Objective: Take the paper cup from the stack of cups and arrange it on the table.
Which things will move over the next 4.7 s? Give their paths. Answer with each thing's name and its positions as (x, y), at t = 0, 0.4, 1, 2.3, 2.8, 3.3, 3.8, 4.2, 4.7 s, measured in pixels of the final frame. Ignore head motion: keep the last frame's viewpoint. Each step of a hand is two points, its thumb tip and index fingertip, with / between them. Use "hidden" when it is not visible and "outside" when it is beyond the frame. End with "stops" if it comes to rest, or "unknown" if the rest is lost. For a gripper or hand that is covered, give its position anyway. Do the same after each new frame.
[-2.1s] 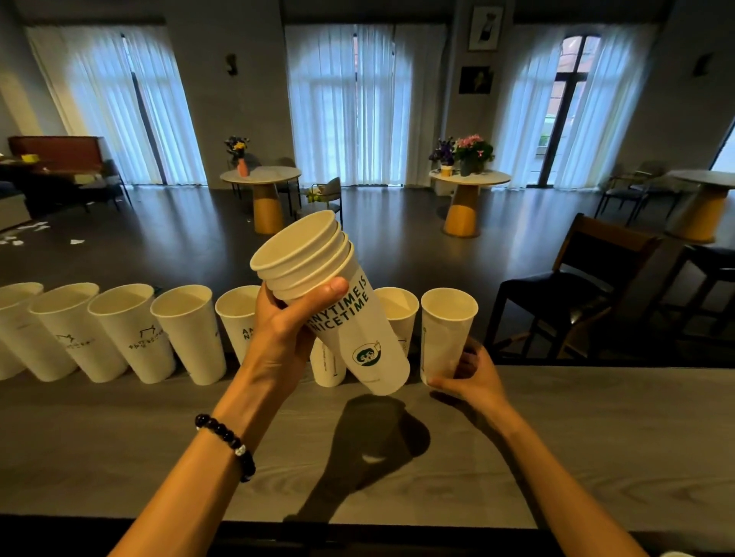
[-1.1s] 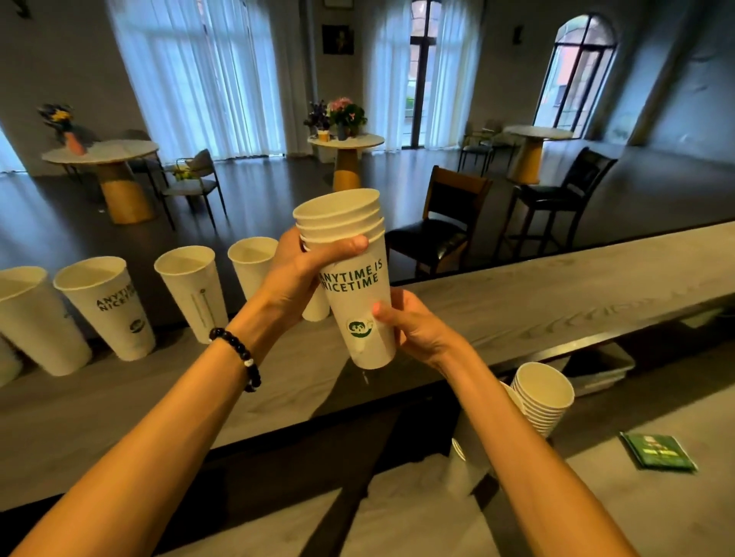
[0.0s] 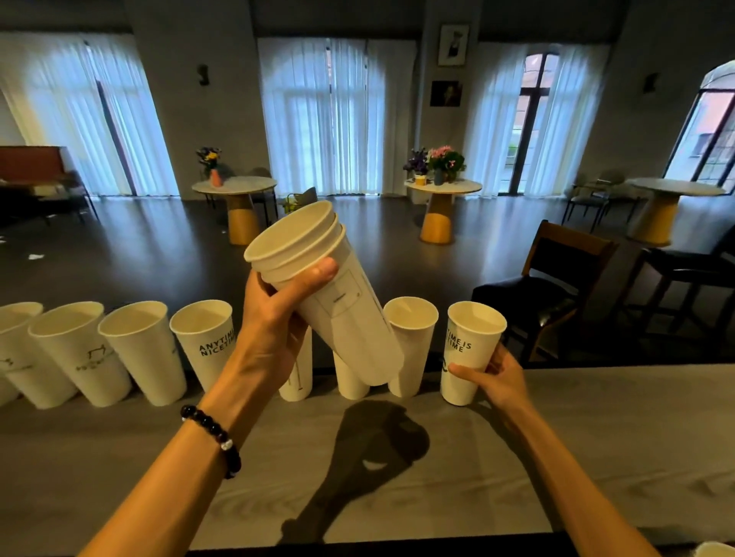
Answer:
white paper cup with green logo (top cup of short stack): (325, 293) (354, 305) (456, 387) (450, 354) (461, 378) (421, 402) (483, 524) outside (545, 356)
white paper cup with ANYTIME lettering: (469, 351) (466, 344) (478, 336) stops
white paper cup: (356, 327) (379, 337) (474, 422) (522, 347) (526, 344) (525, 337) stops
white paper cup with line print: hidden hidden hidden (472, 384) (481, 412) (440, 440) outside outside (660, 465)
left hand: (335, 270)/(313, 234) (369, 283)/(337, 246) (468, 342)/(452, 308) (470, 326)/(425, 292) (474, 358)/(426, 308) (436, 370)/(383, 311) (510, 492)/(467, 398) (568, 535)/(508, 429) (562, 317)/(483, 288)
right hand: (449, 372)/(472, 340) (446, 364)/(470, 332) (512, 370)/(497, 369) (504, 375)/(521, 341) (503, 372)/(524, 337) (507, 414)/(537, 376) outside/(465, 503) outside/(522, 536) (642, 505)/(657, 433)

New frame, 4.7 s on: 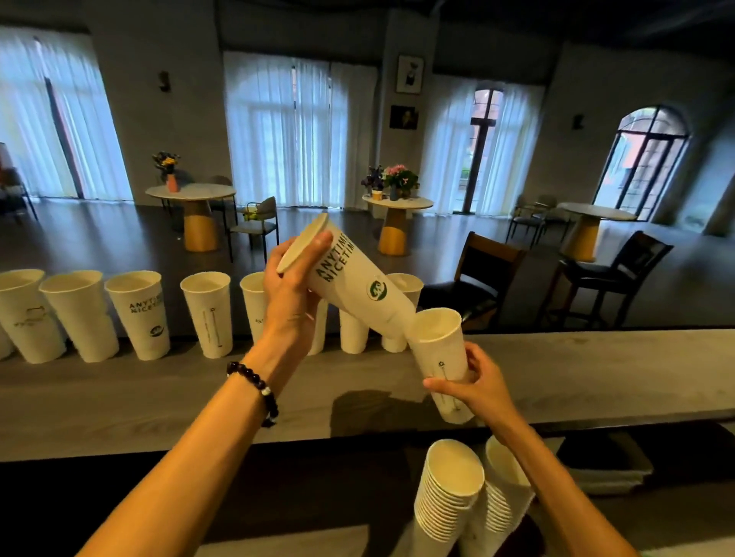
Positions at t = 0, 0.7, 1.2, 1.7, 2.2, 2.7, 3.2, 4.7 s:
white paper cup with green logo (top cup of short stack): (348, 279) (381, 298) (420, 311) (500, 327) (481, 313) stops
white paper cup with line print: (442, 363) (443, 313) stops
tall stack of white paper cups: (443, 500) (443, 500) (443, 500) (443, 500) (443, 500) (443, 500) (437, 505) (319, 456)
left hand: (333, 244)/(315, 239) (382, 267)/(364, 253) (432, 282)/(412, 260) (483, 314)/(462, 286) (448, 363)/(447, 350) (460, 388)/(460, 378) (450, 527)/(468, 440) (327, 462)/(293, 405)
right hand: (426, 386)/(448, 346) (431, 323)/(447, 304) (460, 317)/(470, 311) (490, 341)/(502, 320) (468, 328)/(484, 310) (478, 347)/(502, 328) (467, 411)/(478, 389) (295, 504)/(318, 426)

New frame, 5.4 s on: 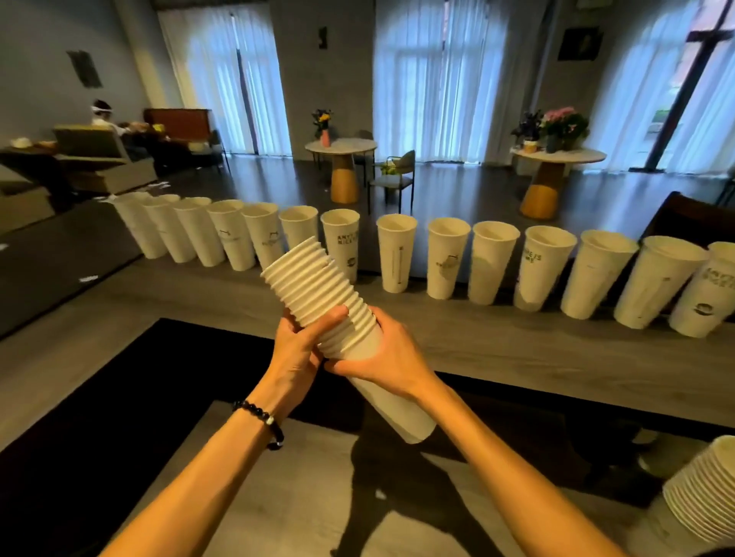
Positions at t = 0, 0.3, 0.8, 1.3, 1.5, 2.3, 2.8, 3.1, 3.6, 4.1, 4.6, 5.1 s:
tall stack of white paper cups: (345, 336) (179, 314) outside outside outside outside (41, 220) outside outside (50, 238) outside outside
white paper cup with cat logo: hidden hidden (61, 294) (55, 255) (95, 247) (67, 216) stops
white paper cup with line print: hidden hidden hidden hidden hidden hidden (79, 249) (120, 240) (134, 237) (100, 219) stops
white paper cup with cat logo: hidden hidden hidden hidden hidden hidden hidden hidden hidden (85, 265) (150, 253) (177, 249)
left hand: (348, 319)/(327, 292) (193, 310)/(192, 283) (6, 246)/outside outside outside outside (35, 202)/(30, 191) outside outside (27, 213)/(56, 216) outside outside
right hand: (332, 369)/(349, 310) (166, 345)/(194, 283) (21, 304)/(65, 274) (39, 285)/(73, 242) (74, 265)/(111, 233) (95, 258)/(124, 242) (93, 270)/(103, 251) (115, 261)/(142, 235) (122, 271)/(155, 248) (78, 254)/(110, 277) (150, 283)/(163, 247) (152, 269)/(188, 249)

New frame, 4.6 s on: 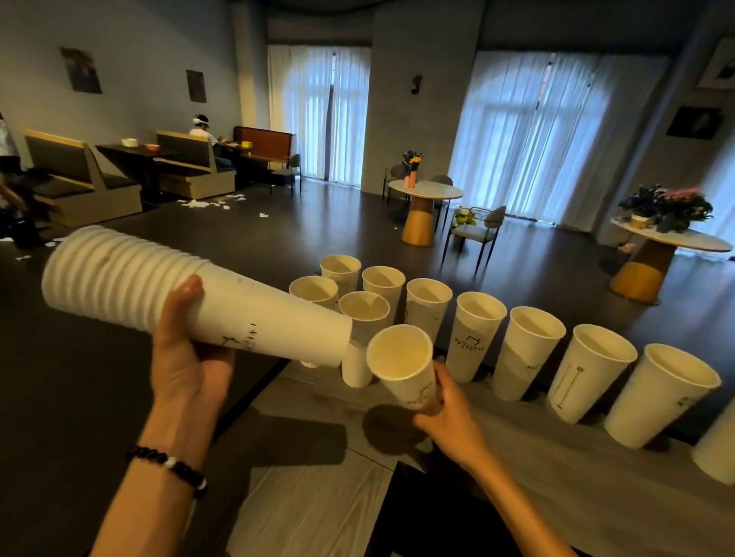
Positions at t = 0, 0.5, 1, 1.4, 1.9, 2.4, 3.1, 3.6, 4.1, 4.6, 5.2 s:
tall stack of white paper cups: (195, 299) (224, 333) (416, 378) (365, 325) (286, 318) (444, 397) (406, 313) (530, 383) (626, 420) (540, 324) outside
white paper cup with cat logo: (404, 368) (415, 355) stops
white paper cup with line print: hidden hidden (464, 446) (463, 417) (476, 376) (494, 377) stops
white paper cup with cat logo: hidden hidden hidden hidden hidden (506, 470) (557, 418) (571, 421) stops
white paper cup with cat logo: hidden hidden hidden hidden hidden hidden hidden hidden (669, 488) (617, 436) (628, 433)
left hand: (210, 286)/(200, 278) (216, 312)/(212, 300) (445, 366)/(410, 327) (405, 336)/(369, 299) (293, 297)/(285, 280) (469, 377)/(439, 347) (420, 298)/(388, 281) (566, 376)/(501, 325) (691, 415)/(620, 362) (580, 321)/(519, 287) outside/(732, 397)
right hand: (402, 415)/(418, 361) (388, 382)/(419, 352) (461, 406)/(420, 425) (465, 460)/(464, 398) (450, 406)/(483, 374) (506, 402)/(455, 433) (530, 437)/(551, 401) (561, 431)/(563, 433) (718, 505)/(617, 461) (597, 470)/(622, 428) outside

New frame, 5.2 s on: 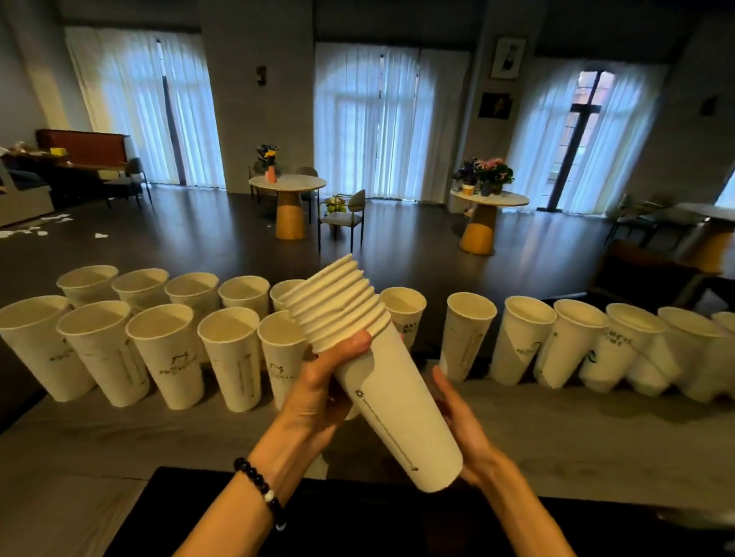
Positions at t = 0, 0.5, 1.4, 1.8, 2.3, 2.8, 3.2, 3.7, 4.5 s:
tall stack of white paper cups: (373, 370) (323, 298) (426, 363) (470, 380) (379, 280) (481, 366) (505, 341) (537, 348) (691, 376)
white paper cup with cat logo: (408, 419) (425, 399) (393, 362) stops
white paper cup with cat logo: hidden hidden (455, 407) (501, 421) (471, 375) (517, 360) stops
white paper cup with line print: hidden hidden hidden hidden hidden (527, 411) (564, 445) (571, 380) (706, 362)
left hand: (376, 345)/(367, 317) (345, 296)/(322, 266) (432, 331)/(415, 312) (495, 361)/(456, 317) (384, 266)/(357, 239) (476, 326)/(459, 309) (552, 344)/(506, 307) (580, 337)/(478, 293) outside/(643, 304)
right hand: (428, 366)/(388, 394) (418, 442)/(429, 381) (463, 385)/(441, 394) (503, 446)/(480, 402) (457, 407)/(479, 368) (529, 385)/(497, 392) (557, 481)/(539, 423) (534, 410)/(551, 379) outside/(649, 403)

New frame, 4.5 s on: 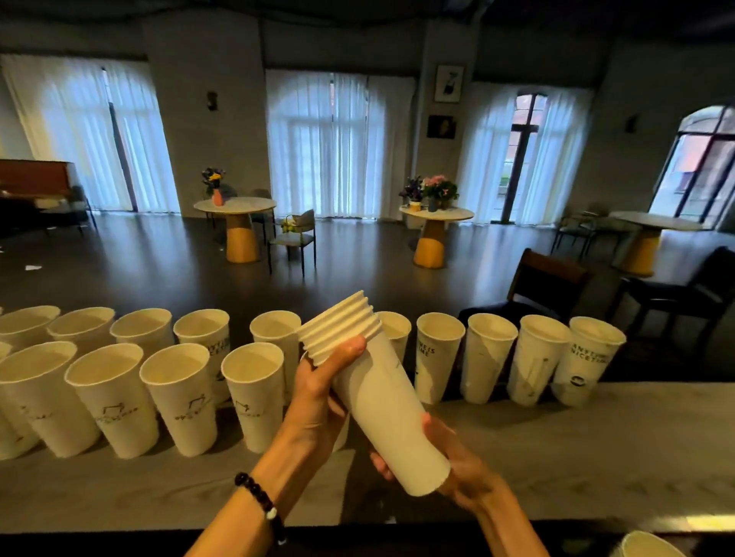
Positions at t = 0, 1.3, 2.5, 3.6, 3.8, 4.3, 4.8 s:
tall stack of white paper cups: (373, 390) (406, 365) (466, 387) (367, 298) (396, 329) (492, 443) (454, 315)
white paper cup: (394, 425) (396, 405) stops
white paper cup with ANYTIME lettering: hidden (424, 392) (476, 422) (448, 394) (447, 416) stops
white paper cup: hidden hidden hidden hidden hidden (506, 475) (525, 425)
left hand: (370, 353)/(353, 317) (397, 319)/(396, 299) (494, 381)/(478, 325) (370, 270)/(323, 251) (400, 292)/(358, 270) (514, 389)/(504, 355) (474, 282)/(397, 251)
right hand: (415, 423)/(378, 420) (446, 393)/(444, 396) (463, 460)/(459, 399) (422, 435)/(446, 407) (450, 448)/(471, 406) (498, 505)/(476, 460) (515, 474)/(536, 422)

